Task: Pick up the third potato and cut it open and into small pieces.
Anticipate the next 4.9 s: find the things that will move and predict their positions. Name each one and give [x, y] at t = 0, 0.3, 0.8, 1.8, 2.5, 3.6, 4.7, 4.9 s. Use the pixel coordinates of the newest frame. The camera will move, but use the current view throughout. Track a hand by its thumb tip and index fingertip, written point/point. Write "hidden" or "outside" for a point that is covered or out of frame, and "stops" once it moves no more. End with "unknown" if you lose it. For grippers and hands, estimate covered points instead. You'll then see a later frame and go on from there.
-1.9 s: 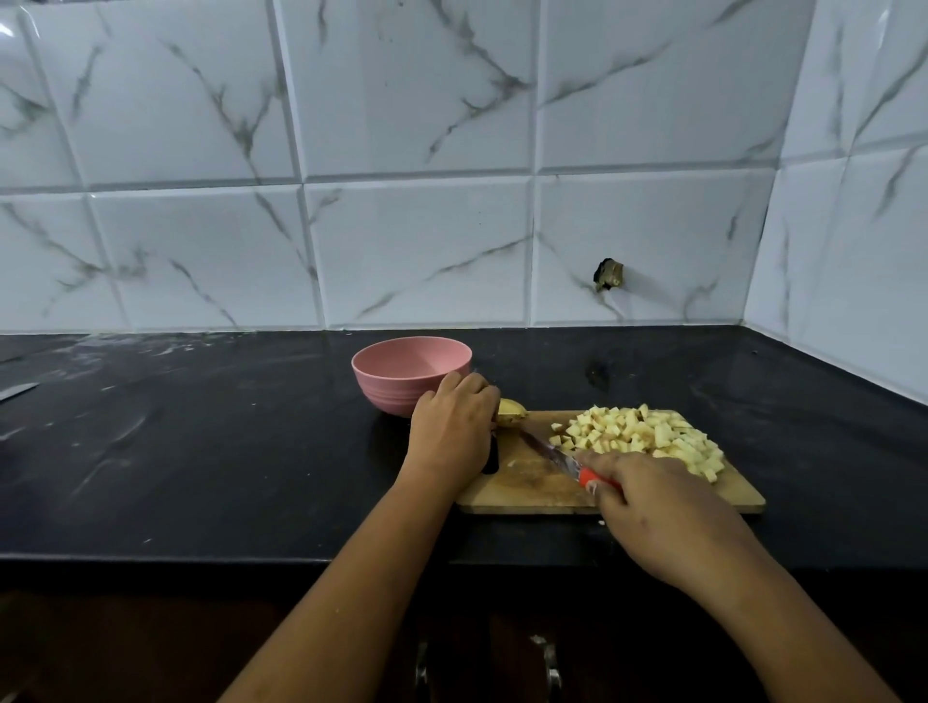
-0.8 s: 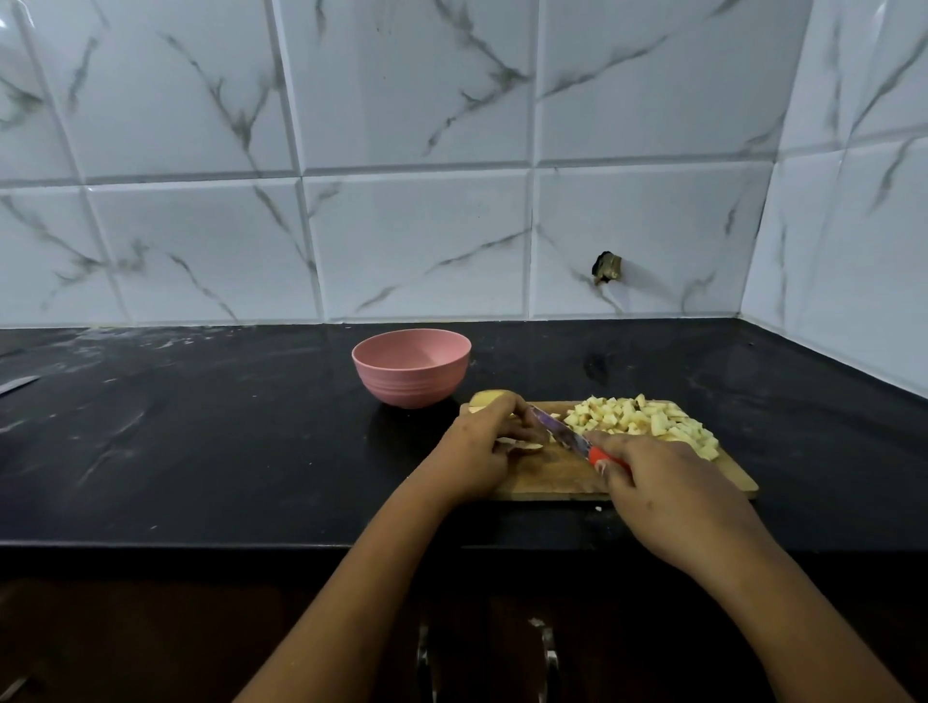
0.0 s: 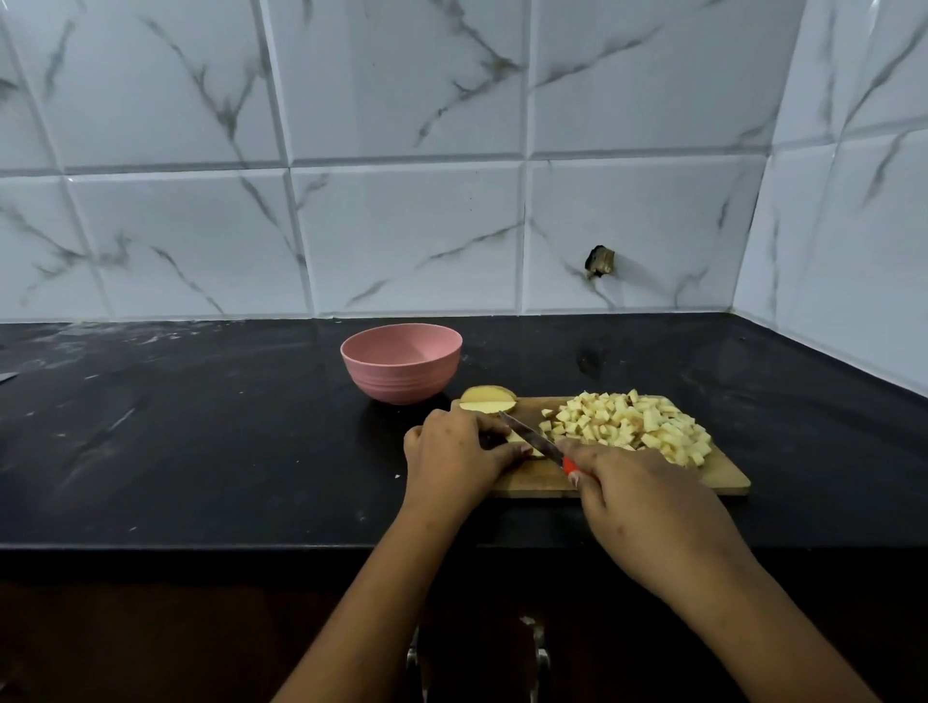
red-handled knife: [554, 454] [551, 455] [529, 442] [606, 443] [597, 450] [568, 466] [577, 447] [608, 437]
potato strip: hidden hidden hidden [492, 412] [513, 413] stops
left hand: [529, 435]/[511, 419] [529, 435]/[511, 426] [528, 436]/[508, 424] [482, 405]/[495, 393] [524, 438]/[523, 430] [535, 447]/[525, 445] [528, 439]/[520, 436] [533, 430]/[539, 425]
right hand: [568, 448]/[544, 405] [569, 446]/[544, 401] [562, 464]/[527, 410] [624, 453]/[599, 414] [613, 454]/[594, 415] [591, 460]/[566, 401] [606, 448]/[581, 397] [628, 436]/[608, 393]

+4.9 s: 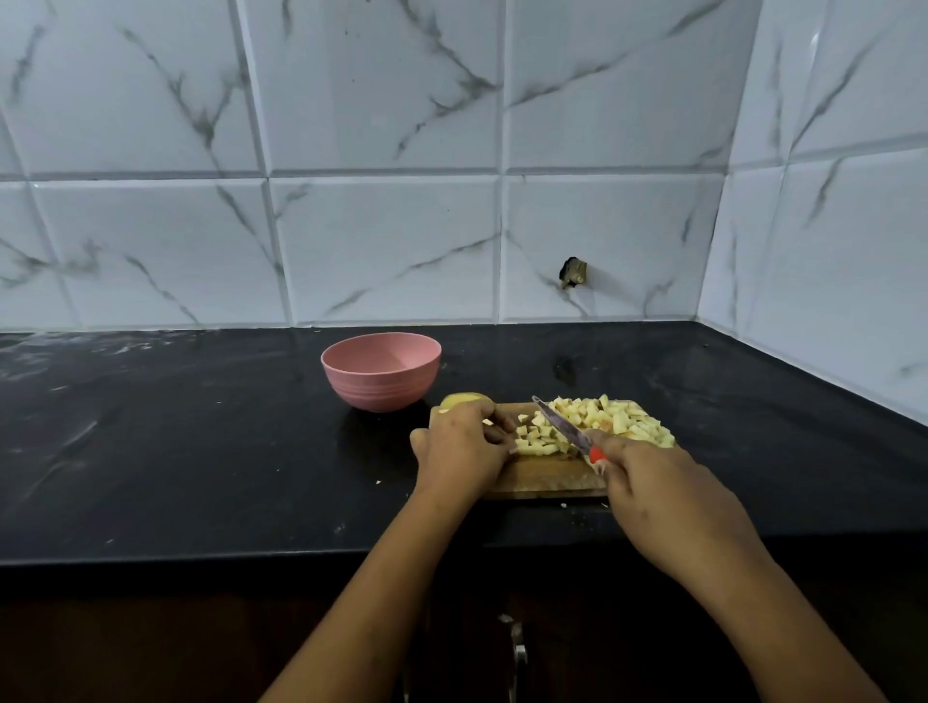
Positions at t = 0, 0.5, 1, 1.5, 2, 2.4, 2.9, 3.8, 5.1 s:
red-handled knife: [580, 439] [563, 457] [544, 453] [532, 452] [527, 453] [513, 455] [523, 458] [533, 453] [554, 436]
potato strip: [487, 422] [491, 420] [503, 445] [505, 446] [500, 446] [491, 449] hidden hidden hidden
potato slice: [469, 412] [469, 412] [469, 412] [469, 412] [469, 412] [469, 412] [469, 412] [475, 409] [489, 434]
left hand: [510, 434]/[516, 429] [489, 418]/[485, 407] [495, 444]/[495, 434] [498, 431]/[499, 429] [497, 434]/[480, 433] [487, 431]/[483, 427] [484, 430]/[473, 407] [448, 403]/[467, 381] [468, 415]/[480, 406]
right hand: [598, 437]/[579, 397] [583, 455]/[559, 414] [566, 450]/[543, 405] [565, 462]/[534, 402] [555, 461]/[528, 402] [548, 464]/[517, 411] [555, 460]/[523, 405] [550, 444]/[526, 410] [573, 430]/[555, 397]

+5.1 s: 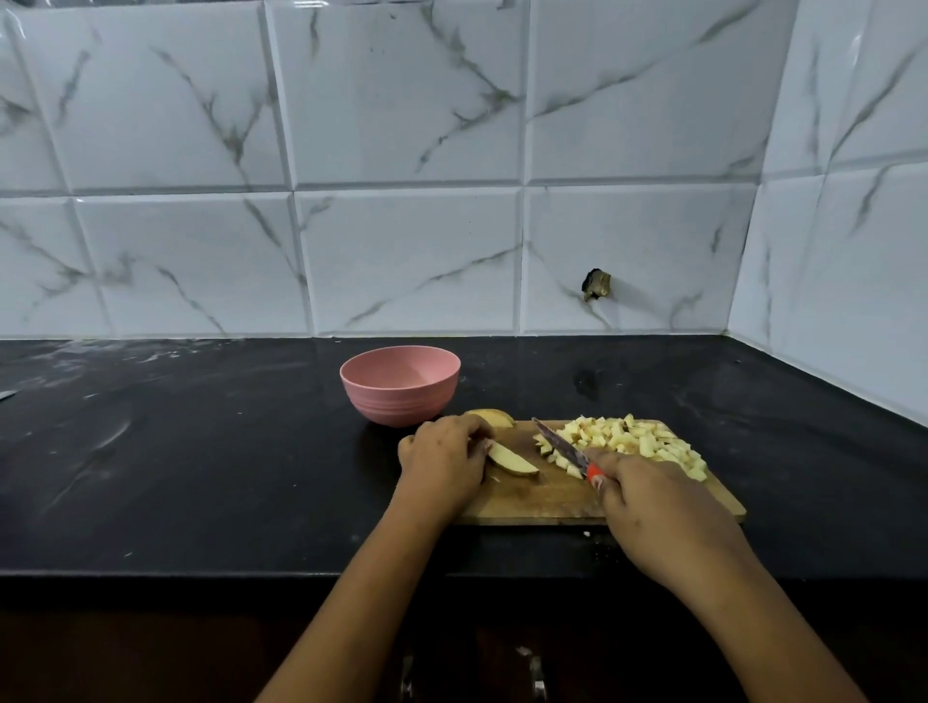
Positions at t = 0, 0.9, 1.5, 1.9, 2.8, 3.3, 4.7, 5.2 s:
red-handled knife: [577, 459] [514, 454] [565, 483] [582, 470] [581, 474] [575, 485] [539, 487] [533, 497]
potato slice: [509, 458] [509, 462] [519, 451] [531, 451] [542, 467] [537, 473] [515, 484] [512, 486]
potato strip: hidden hidden [487, 446] [487, 430] [467, 430] stops
left hand: [487, 434]/[499, 425] [520, 452]/[508, 450] [488, 433]/[474, 431] [486, 415]/[481, 409] [537, 459]/[533, 453] [529, 463]/[526, 460] [523, 480]/[487, 461] [512, 484]/[477, 463]
right hand: [597, 455]/[578, 418] [555, 485]/[518, 430] [593, 475]/[561, 430] [599, 466]/[577, 420] [600, 467]/[579, 417] [593, 475]/[566, 425] [562, 490]/[538, 431] [557, 505]/[532, 455]

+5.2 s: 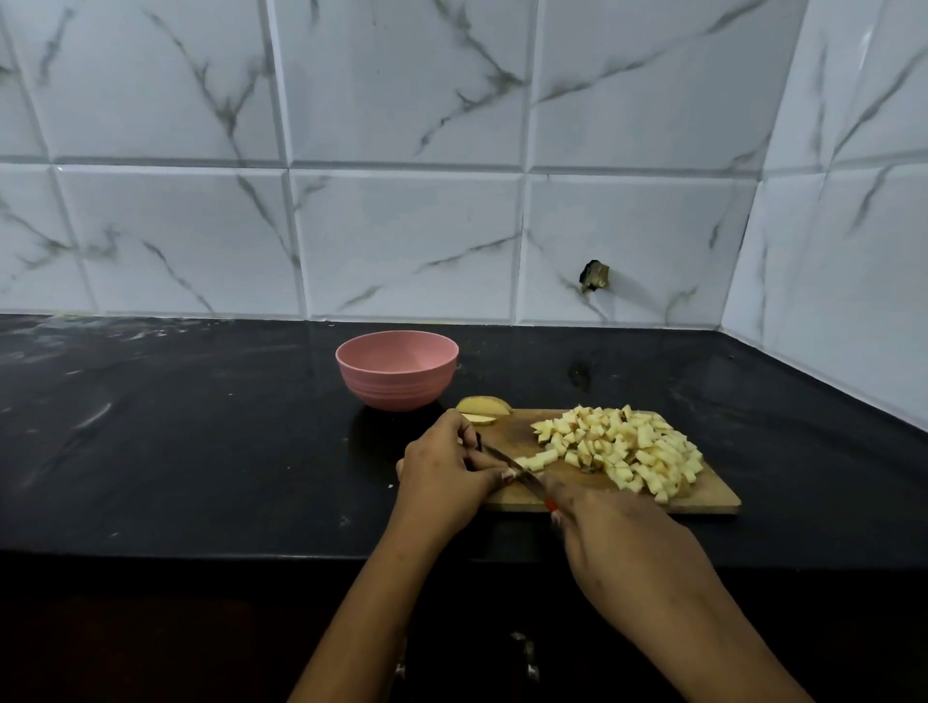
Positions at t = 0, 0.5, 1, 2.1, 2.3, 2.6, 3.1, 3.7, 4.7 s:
red-handled knife: [532, 484] [595, 481] [573, 482] [547, 473] [555, 466] [528, 459] [515, 458] [522, 466] [575, 471]
potato strip: [478, 419] [478, 419] [491, 415] [525, 462] [523, 464] [524, 466] [523, 466] [522, 470] hidden
left hand: [510, 470]/[476, 449] [527, 454]/[506, 435] [470, 404]/[489, 390] [507, 472]/[499, 441] [509, 466]/[490, 432] [498, 465]/[489, 429] [504, 463]/[479, 429] [509, 463]/[485, 435] [472, 404]/[490, 393]
right hand: [557, 492]/[532, 442] [623, 482]/[599, 435] [599, 485]/[569, 451] [578, 497]/[555, 424] [586, 493]/[564, 418] [580, 494]/[545, 420] [575, 510]/[538, 426] [562, 510]/[537, 431] [600, 470]/[577, 417]

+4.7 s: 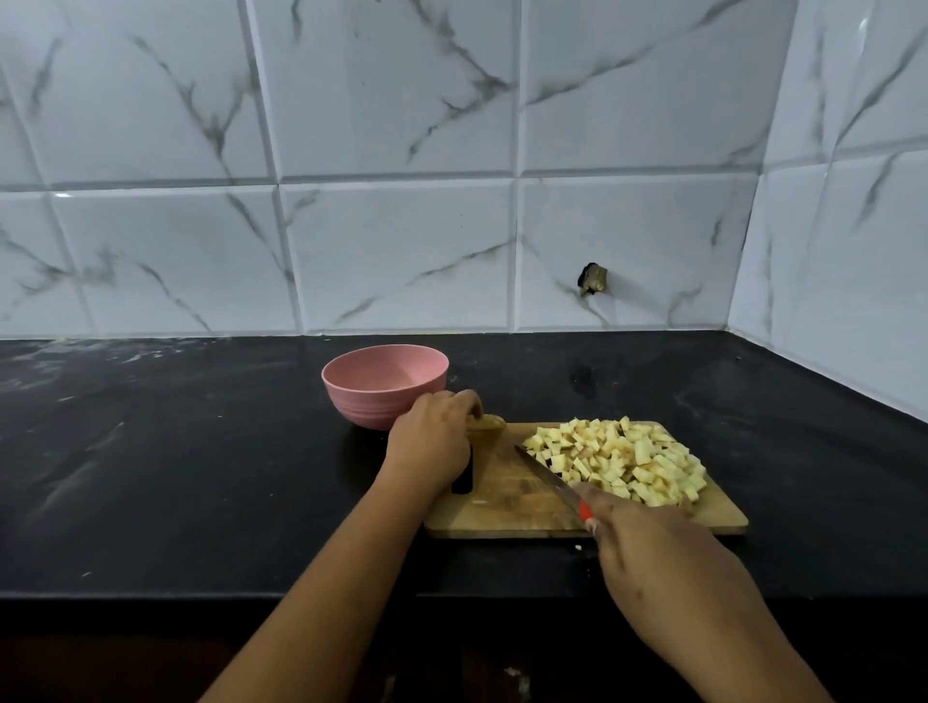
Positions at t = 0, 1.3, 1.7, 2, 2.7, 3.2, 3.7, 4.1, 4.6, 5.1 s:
red-handled knife: [566, 493] [584, 495] [560, 493] [540, 500] [492, 466] [556, 486] [576, 499] [579, 510] [550, 489] [534, 487]
potato slice: [484, 425] [504, 478] [503, 488] [511, 486] [504, 473] [525, 476] [532, 482] [538, 498] [525, 493] [515, 491]
potato strip: hidden hidden hidden hidden hidden [494, 479] [492, 457] stops
left hand: [462, 420]/[481, 408] [473, 473]/[501, 454] [487, 467]/[484, 447] [509, 480]/[489, 447] [499, 474]/[498, 456] [512, 472]/[504, 446] [509, 460]/[511, 447] [531, 488]/[518, 470] [522, 488]/[503, 488] [502, 488]/[502, 485]
right hand: [592, 492]/[568, 435] [607, 496]/[585, 444] [580, 495]/[558, 440] [566, 504]/[543, 443] [530, 524]/[506, 446] [591, 502]/[558, 437] [593, 502]/[571, 451] [604, 518]/[582, 446] [592, 528]/[561, 444] [578, 532]/[546, 444]

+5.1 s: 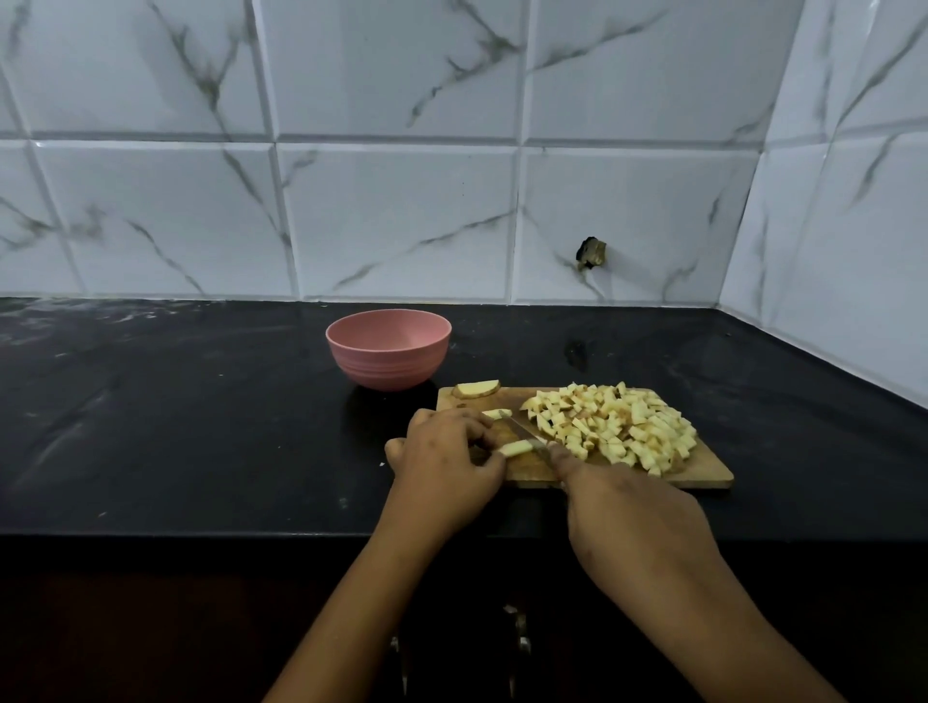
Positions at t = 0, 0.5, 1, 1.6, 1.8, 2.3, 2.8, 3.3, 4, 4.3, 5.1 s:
red-handled knife: [536, 442] [523, 446] [514, 452] [589, 436] [546, 462] [526, 443] [508, 439] [505, 445] [569, 453] [571, 440] [510, 431]
potato strip: [496, 415] [496, 415] [496, 415] [498, 414] [495, 415] [512, 442] [505, 444] [498, 445] hidden hidden hidden
potato slice: [477, 387] [477, 387] [477, 387] [477, 387] [477, 387] [477, 387] [477, 387] [477, 387] [484, 388] [485, 412] [488, 417]
left hand: [505, 443]/[504, 441] [503, 445]/[506, 443] [501, 452]/[499, 441] [504, 407]/[508, 397] [480, 405]/[484, 397] [501, 426]/[507, 423] [488, 434]/[489, 423] [496, 428]/[459, 396] [473, 384]/[484, 367] [455, 403]/[493, 404] [492, 411]/[480, 403]
right hand: [577, 483]/[549, 402] [567, 493]/[537, 405] [561, 488]/[527, 412] [613, 434]/[587, 385] [573, 454]/[547, 405] [561, 486]/[539, 408] [550, 469]/[524, 401] [551, 472]/[522, 411] [602, 458]/[577, 401] [604, 451]/[583, 392] [541, 450]/[523, 394]

